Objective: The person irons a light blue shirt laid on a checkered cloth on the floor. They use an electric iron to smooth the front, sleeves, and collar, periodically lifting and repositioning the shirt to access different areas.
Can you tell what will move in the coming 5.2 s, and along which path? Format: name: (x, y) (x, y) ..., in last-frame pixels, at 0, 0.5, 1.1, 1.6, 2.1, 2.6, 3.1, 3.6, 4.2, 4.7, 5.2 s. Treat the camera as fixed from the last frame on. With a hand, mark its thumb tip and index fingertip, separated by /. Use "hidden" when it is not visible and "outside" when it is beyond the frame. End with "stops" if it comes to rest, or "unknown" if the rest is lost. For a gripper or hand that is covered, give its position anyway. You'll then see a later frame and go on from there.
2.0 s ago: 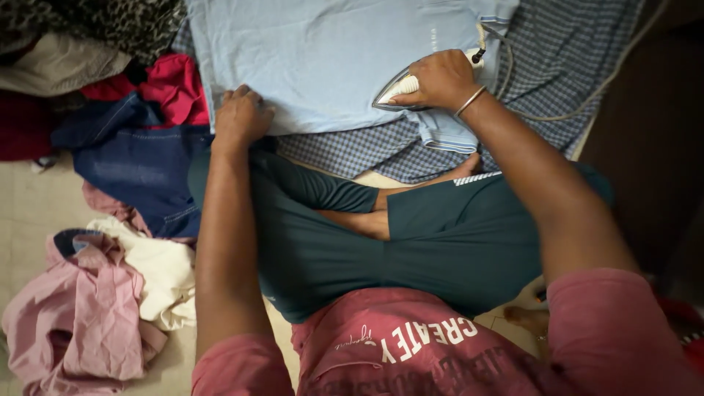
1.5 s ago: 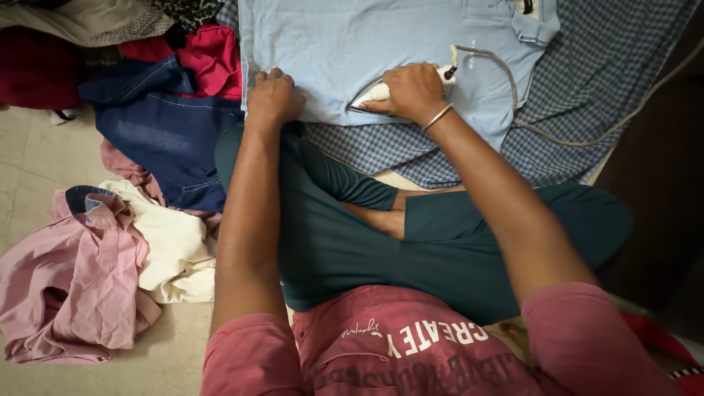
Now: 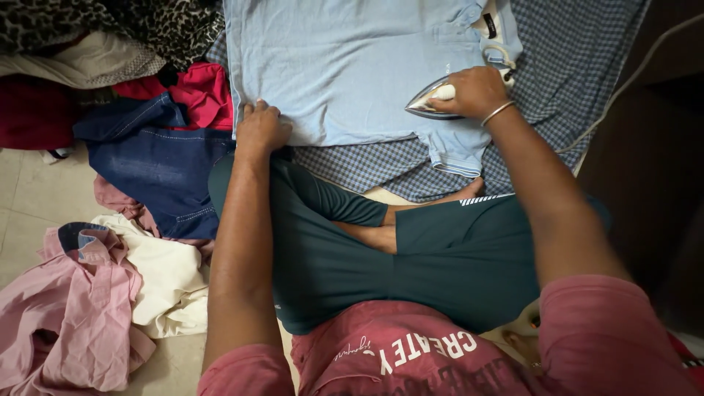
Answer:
white electric iron: (455, 96) (517, 101) (467, 92) (422, 93) (351, 77) (297, 76) (332, 91) (418, 78) (346, 87) (350, 67) (422, 51)
left hand: (286, 124)/(276, 112) (288, 125)/(278, 115) (290, 124)/(278, 113) (284, 125)/(271, 116) (272, 115)/(254, 104) (245, 86)/(230, 87) (241, 83)/(228, 88) (262, 87)/(247, 76) (276, 102)/(281, 99) (280, 104)/(279, 98) (285, 104)/(279, 100)
right hand: (431, 104)/(453, 88) (504, 79)/(525, 87) (438, 93)/(464, 81) (390, 75)/(421, 73) (315, 62)/(349, 58) (258, 68)/(289, 58) (303, 97)/(328, 79) (392, 61)/(419, 60) (315, 85)/(339, 72) (321, 50)/(351, 41) (396, 27)/(424, 28)

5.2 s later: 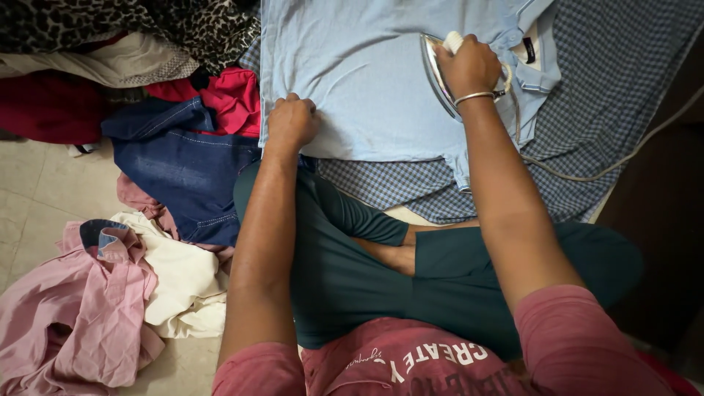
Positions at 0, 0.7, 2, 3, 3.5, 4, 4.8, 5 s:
white electric iron: (459, 75) (467, 113) (353, 133) (543, 122) (683, 84) (655, 72) (632, 81) (632, 81)
light blue polo shirt: (396, 57) (396, 57) (396, 57) (396, 57) (412, 53) (399, 57) stops
left hand: (317, 116)/(312, 111) (315, 114)/(310, 110) (280, 96)/(268, 88) (285, 106)/(274, 97) (293, 101)/(273, 88) (286, 105)/(262, 90) (288, 109)/(261, 99) (284, 108)/(262, 100)
right hand: (435, 49)/(463, 52) (439, 112)/(462, 100) (337, 136)/(360, 121) (503, 114)/(527, 110) (666, 68)/(673, 67) (607, 78)/(610, 77) (528, 117)/(532, 127) (510, 118)/(523, 124)

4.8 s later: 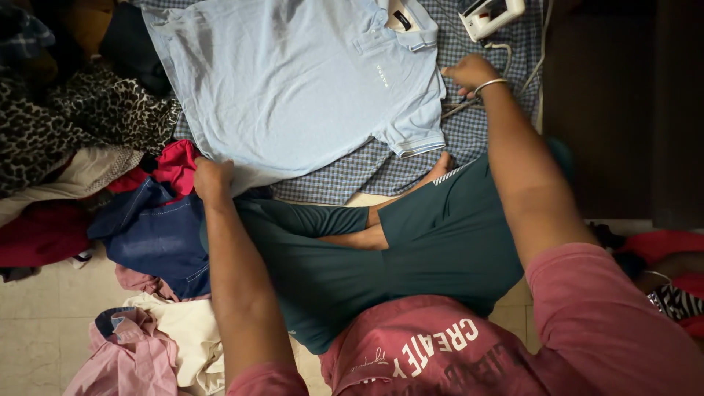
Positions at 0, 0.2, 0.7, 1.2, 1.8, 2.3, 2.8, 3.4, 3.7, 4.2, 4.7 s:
light blue polo shirt: (299, 77) (301, 76) (298, 65) (280, 44) (296, 46) (300, 54) (305, 54) (298, 60) (308, 62) (311, 60) (292, 69)
left hand: (229, 163)/(203, 165) (225, 164)/(204, 165) (181, 139)/(178, 146) (154, 128)/(144, 130) (248, 126)/(236, 122) (302, 147)/(293, 139) (349, 154)/(342, 136) (373, 145)/(374, 135) (371, 145)/(372, 137) (404, 156)/(401, 146) (348, 164)/(346, 158)
right hand: (444, 71)/(454, 77) (430, 79)/(447, 78) (423, 42)/(431, 46) (413, 5)/outside (450, 135)/(448, 130) (407, 106)/(402, 97) (406, 141)/(397, 135) (422, 99)/(413, 89) (422, 89)/(408, 74) (426, 89)/(420, 76) (391, 100)/(383, 44)

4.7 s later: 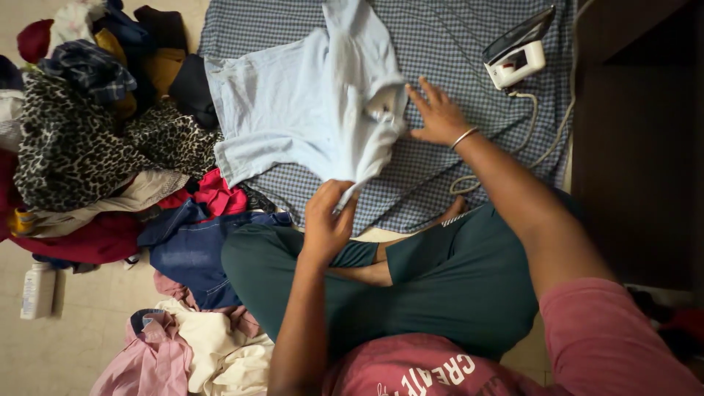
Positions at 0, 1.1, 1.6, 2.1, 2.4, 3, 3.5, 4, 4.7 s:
light blue polo shirt: (313, 108) (275, 244) (306, 26) (336, 34) (377, 58) (375, 66) (371, 78) (378, 88) (378, 75)
left hand: (355, 194)/(354, 189) (33, 225)/(32, 223) (70, 39)/(74, 41) (246, 107)/(247, 113) (311, 171)/(316, 171) (297, 163)/(298, 159) (299, 176)/(302, 174) (307, 184)/(302, 173) (342, 184)/(314, 144)
right hand: (413, 136)/(409, 86) (390, 303)/(362, 269) unknown

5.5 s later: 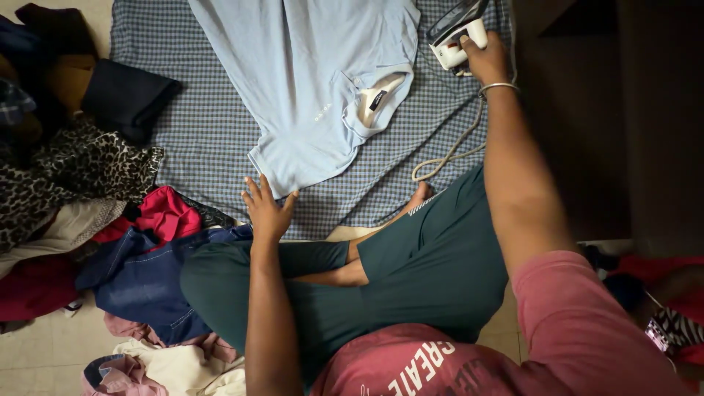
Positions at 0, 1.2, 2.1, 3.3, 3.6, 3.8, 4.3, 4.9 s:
white electric iron: (458, 37) (268, 210) (276, 203) (266, 210) (293, 190) (297, 171) (308, 136) (311, 155)
left hand: (296, 195)/(260, 175) (217, 197)/(208, 192) (219, 192)/(210, 188) (223, 192)/(216, 187) (262, 188)/(257, 182) (292, 198)/(282, 189) stops
right hand: (464, 41)/(477, 39) (278, 190)/(293, 176) (282, 176)/(299, 163) (277, 190)/(292, 175) (300, 163)/(319, 152) (298, 143)/(319, 134) (303, 105)/(322, 95) (312, 127)/(327, 113)

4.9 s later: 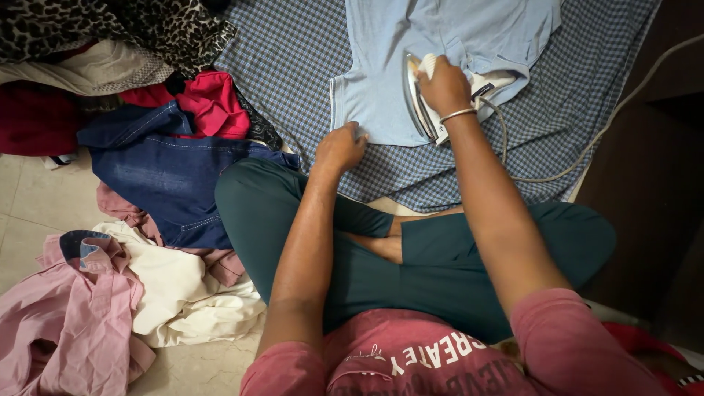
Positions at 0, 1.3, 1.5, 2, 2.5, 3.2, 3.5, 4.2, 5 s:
white electric iron: (429, 99) (428, 92) (413, 102) (401, 88) (424, 87) (426, 97) (415, 105) (382, 133) (397, 122)
left hand: (363, 137)/(354, 126) (364, 140)/(353, 127) (364, 140)/(354, 128) (364, 139)/(353, 130) (366, 139)/(355, 128) (364, 139)/(354, 129) (364, 140)/(354, 130) (339, 127)/(327, 124) (349, 132)/(342, 121)
right hand: (417, 75)/(437, 68) (417, 67)/(438, 62) (397, 83)/(416, 74) (385, 65)/(405, 56) (410, 57)/(432, 53) (412, 73)/(434, 70) (399, 88)/(419, 79) (366, 129)/(383, 117) (382, 106)/(402, 98)

